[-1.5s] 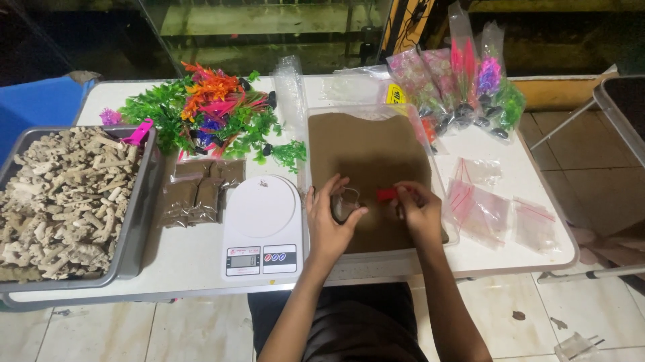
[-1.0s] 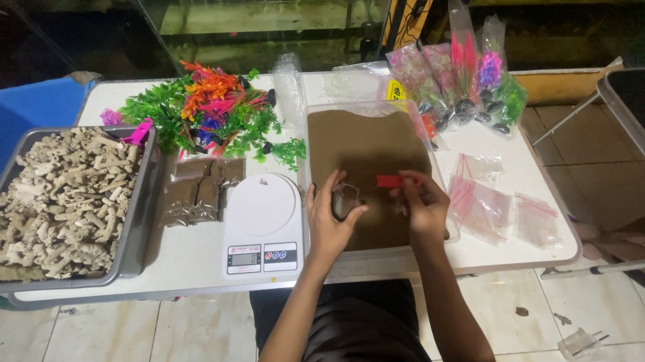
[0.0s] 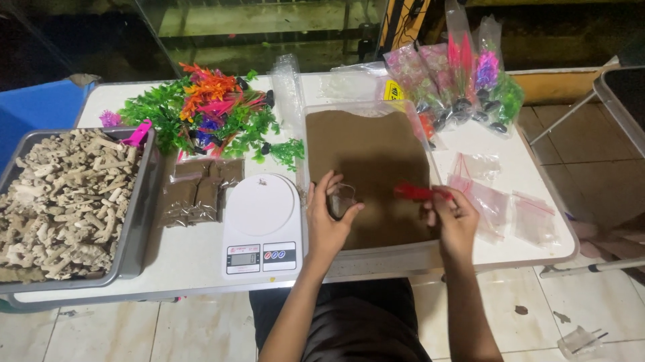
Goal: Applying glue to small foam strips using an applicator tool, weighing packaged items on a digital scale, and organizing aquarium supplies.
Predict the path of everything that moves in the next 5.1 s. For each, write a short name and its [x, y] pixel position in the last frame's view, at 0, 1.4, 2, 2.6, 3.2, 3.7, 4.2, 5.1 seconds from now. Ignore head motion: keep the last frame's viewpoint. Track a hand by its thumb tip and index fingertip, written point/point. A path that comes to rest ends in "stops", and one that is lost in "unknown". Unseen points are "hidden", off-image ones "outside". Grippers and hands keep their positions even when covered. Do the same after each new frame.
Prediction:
red plastic measuring scoop: [419, 193] [433, 225] [444, 228] stops
small clear zip bag: [342, 203] [353, 219] [372, 208] [368, 216] [369, 218] [366, 221] stops
left hand: [363, 207]/[331, 171] [329, 193]/[341, 173] [379, 223]/[361, 188] [370, 219]/[359, 190] [365, 208]/[367, 201] [360, 207]/[361, 206] [364, 211]/[364, 208] [361, 213]/[362, 213]
right hand: [437, 193]/[435, 187] [422, 233]/[438, 218] [371, 222]/[374, 213] [369, 230]/[378, 196] [369, 218]/[370, 203] [367, 219]/[368, 202] [370, 209]/[368, 211] [368, 213]/[369, 214]

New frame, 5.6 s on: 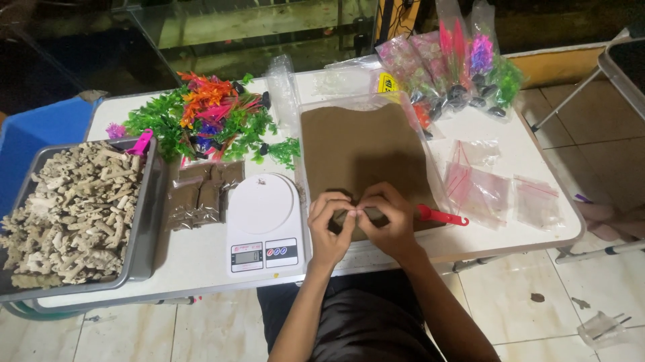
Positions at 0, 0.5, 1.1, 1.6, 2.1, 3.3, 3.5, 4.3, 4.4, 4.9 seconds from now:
small clear zip bag: [357, 218] [358, 218] [354, 218] [353, 217] [351, 217] [265, 207] [240, 198] stops
left hand: [353, 209]/[353, 212] [352, 208]/[353, 211] [343, 204]/[345, 208] [337, 202]/[341, 205] [332, 200]/[336, 204] [274, 222]/[242, 199] [243, 210]/[213, 183] [202, 234]/[211, 236] [206, 247]/[215, 228] [184, 241]/[194, 246]
right hand: [357, 205]/[358, 209] [360, 207]/[362, 211] [363, 207]/[367, 211] [363, 206]/[367, 207] [365, 206]/[367, 209] [388, 245]/[398, 236] [417, 250]/[427, 249] [387, 288]/[389, 288] [389, 287]/[391, 287] [392, 286]/[395, 286]

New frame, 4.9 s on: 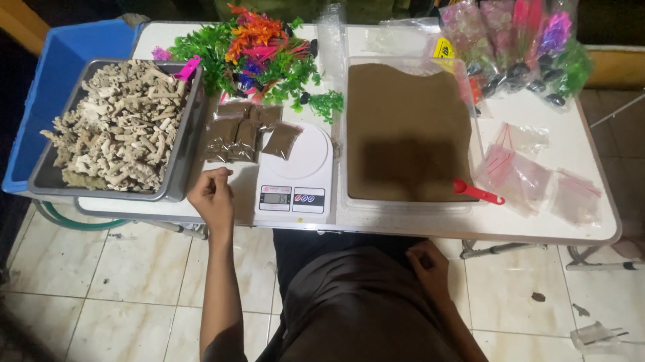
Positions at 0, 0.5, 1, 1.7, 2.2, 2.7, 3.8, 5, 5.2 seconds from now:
small clear zip bag: [282, 140] [284, 138] [288, 145] [288, 145] [288, 145] [290, 146] [219, 181] stops
left hand: [222, 169]/[230, 175] [295, 169]/[273, 138] [269, 173]/[250, 140] [298, 246]/[298, 259] [265, 209]/[273, 220] [299, 167]/[284, 142] [235, 202]/[219, 177] [249, 204]/[254, 185] [252, 203]/[256, 185]
right hand: [408, 252]/[411, 253] [415, 252]/[416, 253] [410, 248]/[413, 247] [413, 246]/[414, 246] [413, 248]/[415, 248] [413, 249]/[413, 248] [412, 247]/[414, 246] [520, 210]/[526, 211] [502, 206]/[508, 192]

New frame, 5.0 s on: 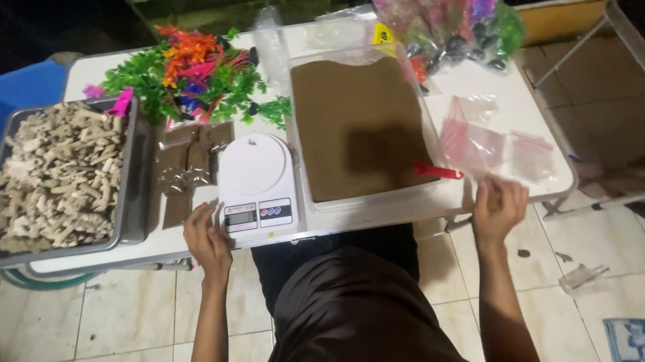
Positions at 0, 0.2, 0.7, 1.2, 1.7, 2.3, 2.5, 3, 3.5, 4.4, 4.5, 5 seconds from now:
small clear zip bag: hidden hidden [487, 151] [519, 172] [348, 237] [356, 222] [351, 225] [346, 232] [347, 227] [340, 236] [342, 236] [344, 240]
left hand: [212, 231]/[216, 210] [215, 230]/[217, 210] [212, 229]/[211, 210] [230, 232]/[240, 223] [331, 226]/[342, 225] [357, 233]/[342, 237] [348, 230]/[346, 227] [357, 244]/[351, 231] [353, 242]/[335, 238] [349, 234]/[348, 222] [350, 235]/[350, 221] [355, 242]/[358, 227]
right hand: [482, 180]/[488, 179] [467, 178]/[469, 164] [467, 172]/[469, 161] [521, 172]/[525, 164] [359, 240]/[349, 225] [364, 240]/[373, 218] [358, 240]/[359, 231] [352, 237]/[353, 238] [359, 245]/[360, 221] [346, 249]/[343, 235] [348, 250]/[344, 234] [348, 257]/[348, 241]

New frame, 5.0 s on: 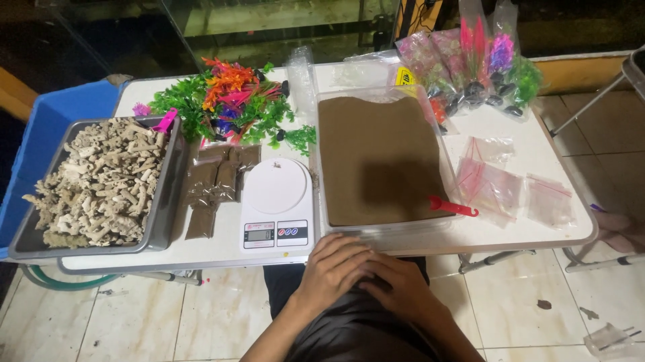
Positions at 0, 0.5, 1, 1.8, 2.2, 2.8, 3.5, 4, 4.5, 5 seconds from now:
red plastic measuring scoop: [453, 207] [453, 207] [453, 207] [447, 202] [429, 192] [421, 185] [410, 175] [421, 168] [393, 174] [417, 161]
small clear zip bag: [357, 265] [359, 269] [351, 266] [339, 210] [353, 186] stops
left hand: [368, 267]/[371, 253] [375, 287]/[375, 241] [373, 278]/[376, 252] [355, 219]/[340, 196] [361, 191]/[349, 167] [359, 192]/[352, 166] [368, 193]/[354, 168] [368, 196]/[355, 168] [370, 198]/[356, 168] [363, 194]/[352, 167]
right hand: [359, 283]/[360, 267] [362, 285]/[369, 280] [363, 287]/[368, 277] [453, 210]/[459, 205] [435, 188]/[438, 189] [412, 188]/[415, 180] [406, 173]/[405, 173] [432, 162]/[426, 159] [401, 170]/[395, 165] [432, 157]/[428, 150]

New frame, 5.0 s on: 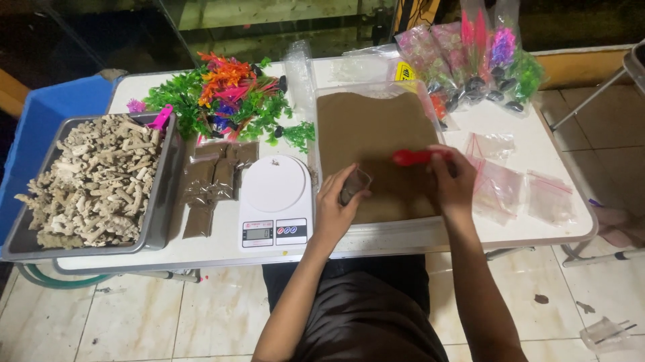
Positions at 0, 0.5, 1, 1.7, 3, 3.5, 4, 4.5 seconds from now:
red plastic measuring scoop: [419, 157] [422, 157] [423, 159] [417, 166] [409, 170] [410, 167] [412, 170] [390, 181]
right hand: [435, 153]/[431, 146] [424, 159]/[421, 154] [429, 158]/[424, 151] [424, 169]/[418, 162] [419, 171]/[406, 163] [422, 169]/[409, 160] [425, 170]/[413, 165] [400, 186]/[389, 176]

